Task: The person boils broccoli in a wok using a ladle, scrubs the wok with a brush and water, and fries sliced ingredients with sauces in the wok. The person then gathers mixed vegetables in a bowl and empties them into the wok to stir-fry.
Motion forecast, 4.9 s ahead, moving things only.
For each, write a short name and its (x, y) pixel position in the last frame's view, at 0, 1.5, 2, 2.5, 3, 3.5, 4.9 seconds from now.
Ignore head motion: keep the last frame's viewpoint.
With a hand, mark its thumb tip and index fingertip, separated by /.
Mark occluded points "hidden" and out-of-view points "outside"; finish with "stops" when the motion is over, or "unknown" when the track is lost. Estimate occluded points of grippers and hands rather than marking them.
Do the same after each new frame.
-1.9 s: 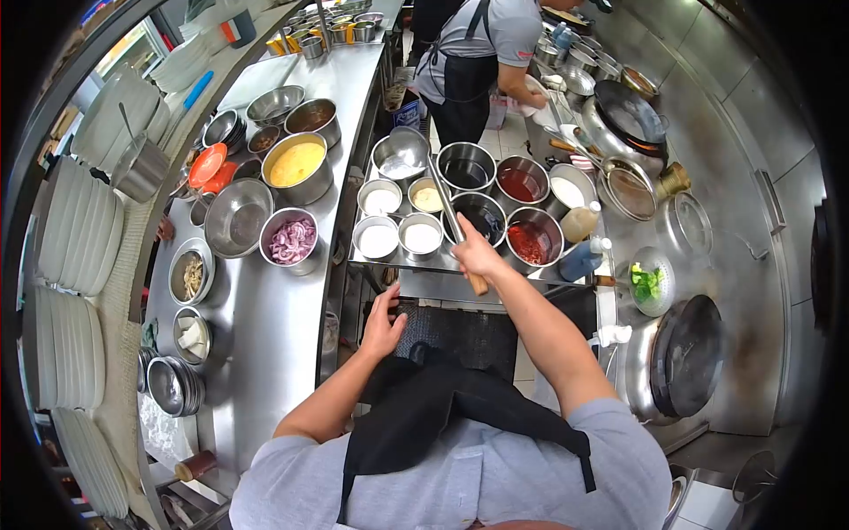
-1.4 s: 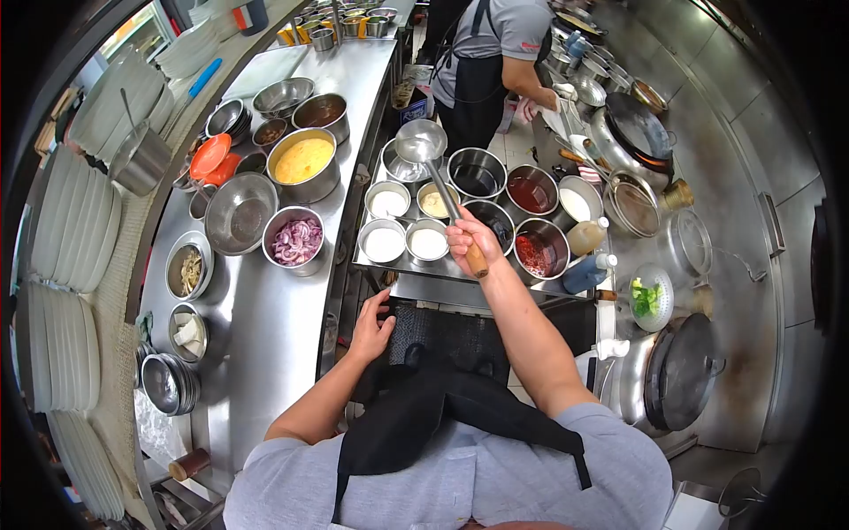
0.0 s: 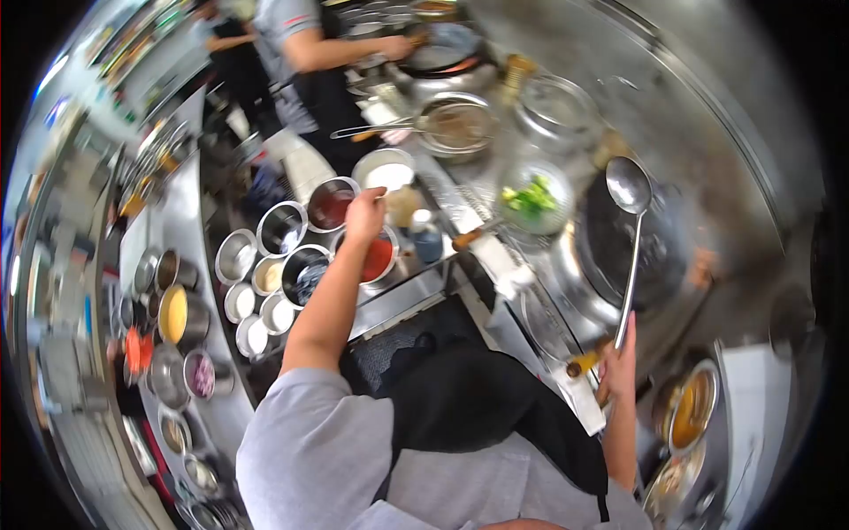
long steel ladle with wooden grip: (635, 252) (417, 185) (403, 179) (610, 232) (648, 295) (637, 288) (645, 303)
broccoli florets: (529, 197) (529, 197) (529, 197) (531, 198) (526, 200) (525, 207) (639, 256)
left hand: (379, 200)/(382, 191) (378, 218)/(376, 196) (376, 234)/(368, 210) (467, 266)/(478, 244) (478, 259)/(474, 239) (509, 259)/(505, 259) (484, 265)/(482, 262)
right hand: (607, 349)/(629, 314) (480, 218)/(445, 189) (444, 246)/(442, 212) (595, 330)/(618, 290) (617, 356)/(637, 324) (628, 348)/(643, 314) (604, 352)/(635, 333)

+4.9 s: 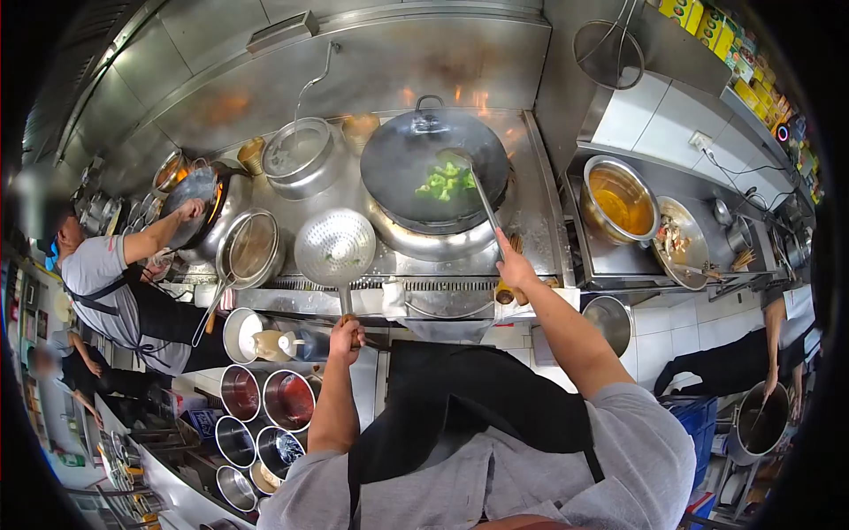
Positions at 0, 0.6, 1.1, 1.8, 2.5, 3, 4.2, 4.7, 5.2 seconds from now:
long steel ladle with wooden grip: (483, 201) (497, 208) (477, 215) (503, 216) (499, 225) (508, 231) (633, 246) (476, 210) (496, 212)
broccoli florets: (447, 180) (447, 180) (418, 176) (437, 174) (424, 189) (429, 181) (436, 174) (422, 181) (418, 191)
black wok with loop handles: (434, 170) (434, 170) (434, 164) (432, 184) (435, 185) (439, 190) (442, 179) (431, 175) (436, 167)
small white cloth: (394, 299) (377, 291) (437, 227) (429, 251) (435, 232) (433, 243) (428, 254) (435, 238) (435, 231)
left hand: (356, 321)/(352, 320) (380, 286)/(375, 277) (440, 213)/(443, 217) (436, 234)/(440, 231) (433, 217)/(440, 219) (431, 228)/(437, 230) (428, 238)/(435, 237) (431, 228)/(438, 231) (436, 216)/(441, 221)
right hand: (500, 265)/(502, 227) (540, 281)/(532, 245) (541, 272)/(520, 240) (576, 264)/(546, 227) (558, 274)/(535, 234) (578, 293)/(556, 252) (616, 310)/(634, 276) (541, 271)/(516, 235) (555, 271)/(537, 236)

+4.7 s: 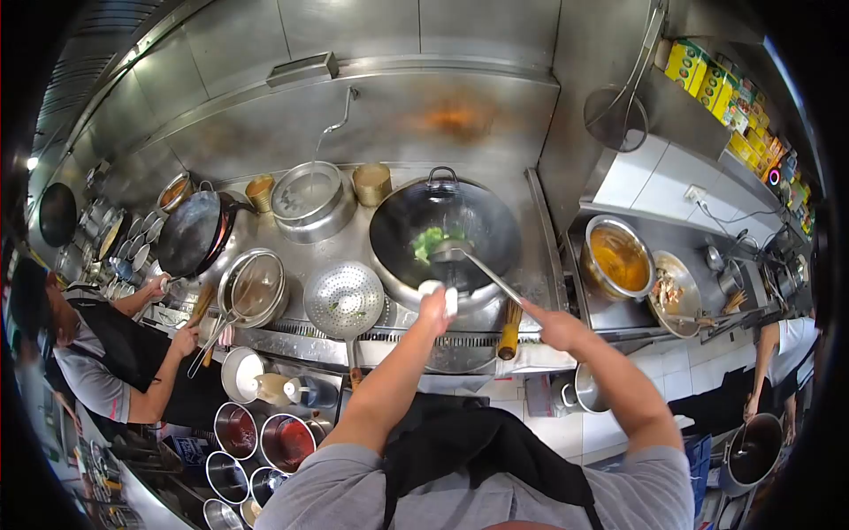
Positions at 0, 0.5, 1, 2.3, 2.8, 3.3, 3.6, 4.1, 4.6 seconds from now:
long steel ladle with wooden grip: (488, 274) (506, 276) (512, 281) (457, 283) (492, 251) (372, 388) outside outside outside
broccoli florets: (436, 242) (431, 249) (451, 240) (433, 250) (466, 222) (283, 380) outside outside outside
small white cloth: (443, 297) (445, 289) (449, 290) (432, 285) (428, 300) (393, 464) outside outside outside
left hand: (441, 287)/(448, 290) (446, 276)/(451, 281) (449, 276)/(453, 280) (435, 273)/(440, 276) (416, 284)/(430, 292) (378, 461)/(394, 453) outside outside outside
right hand: (546, 332)/(525, 299) (559, 332)/(544, 299) (575, 326)/(554, 294) (483, 293)/(483, 302) (516, 264)/(512, 255) (442, 372)/(402, 368) outside outside outside

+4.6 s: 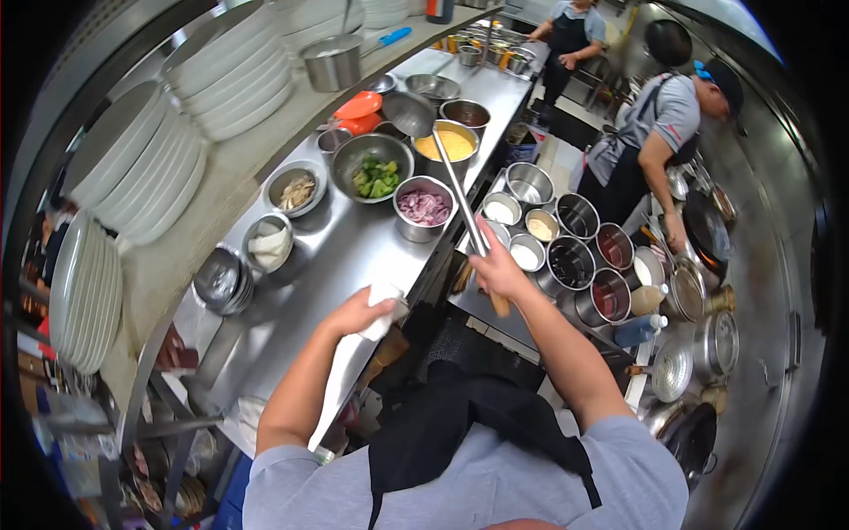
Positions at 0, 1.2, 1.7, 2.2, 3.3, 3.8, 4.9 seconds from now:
long steel ladle with wooden grip: (452, 183) (718, 479) (741, 405) (745, 389) (720, 483) (666, 512) (753, 377)
perforated steel skimmer with wooden handle: (670, 371) (670, 371) (670, 371) (670, 371) (670, 371) (670, 371) (695, 390)
small white cloth: (383, 309) (648, 405) (638, 406) stops
left hand: (393, 304)/(396, 297) (656, 417)/(661, 407) (641, 407)/(650, 399) (649, 390)/(659, 381) (675, 463)/(674, 464) (658, 393)/(668, 382) (688, 389)/(685, 386)
right hand: (474, 264)/(478, 221) (683, 501)/(693, 500) (727, 418)/(734, 414) (719, 400)/(730, 401) (711, 491)/(712, 488) outside (751, 387)/(749, 388)

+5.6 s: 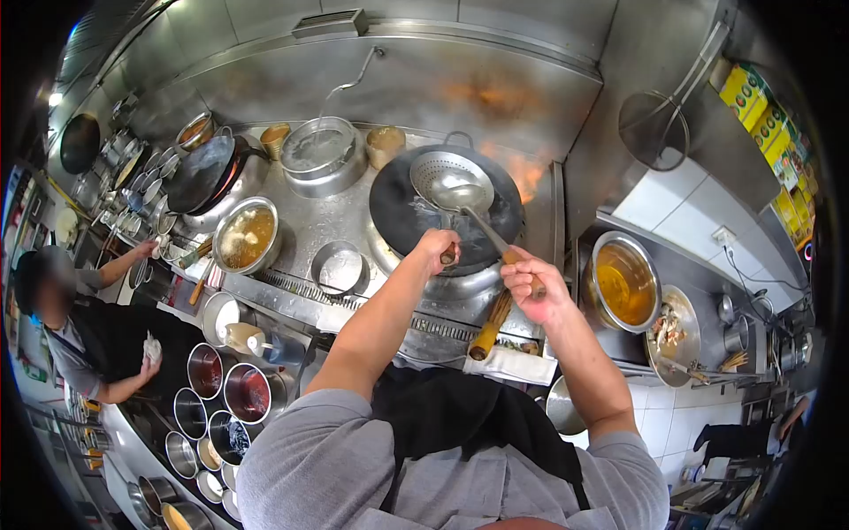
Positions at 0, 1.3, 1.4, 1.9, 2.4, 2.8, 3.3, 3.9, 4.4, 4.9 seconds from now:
long steel ladle with wooden grip: (486, 229) (447, 256) (430, 251) (402, 186) (416, 167) (415, 186) (413, 191) (426, 176) (380, 219) (331, 229)
perforated steel skimmer with wooden handle: (450, 182) (331, 266) stops
bamboo wok brush: (491, 326) (491, 326) (491, 326) (507, 327) (458, 217) (473, 218) (449, 218) (471, 194) (451, 203) (457, 238)
left hand: (459, 239)/(456, 239) (329, 346)/(325, 338) (345, 328)/(323, 297) (356, 124)/(353, 132) (407, 103)/(400, 110) (391, 138)/(383, 148) (392, 154)/(387, 165) (435, 109)/(431, 115) (339, 220)/(337, 233) (250, 239)/(258, 245)
right hand: (521, 266)/(508, 242) (460, 294)/(459, 278) (442, 297)/(429, 287) (508, 336)/(508, 333) (474, 235)/(476, 231) (488, 229)/(485, 221) (464, 237)/(466, 228) (488, 203)/(490, 200) (474, 237)/(471, 204) (471, 282)/(472, 247)

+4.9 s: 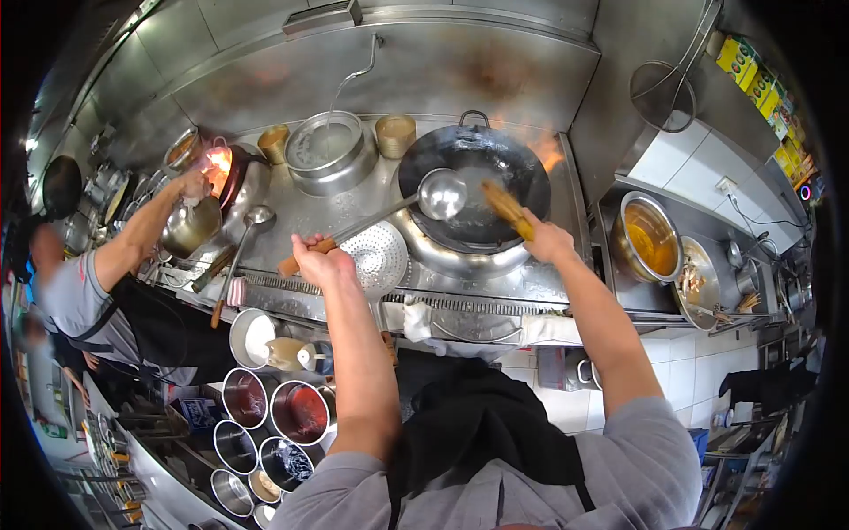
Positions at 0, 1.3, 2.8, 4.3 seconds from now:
long steel ladle with wooden grip: (378, 217) (570, 304) stops
small white cloth: (418, 321) (418, 321) (470, 246) (404, 217)
bamboo wok brush: (508, 211) (628, 326) (449, 147) (497, 193)
left hand: (292, 239)/(303, 244) (572, 345)/(582, 337) (471, 228)/(465, 236) (422, 216)/(401, 213)
right hand: (528, 252)/(522, 218) (618, 350)/(623, 327) (458, 171)/(461, 167) (520, 205)/(512, 200)

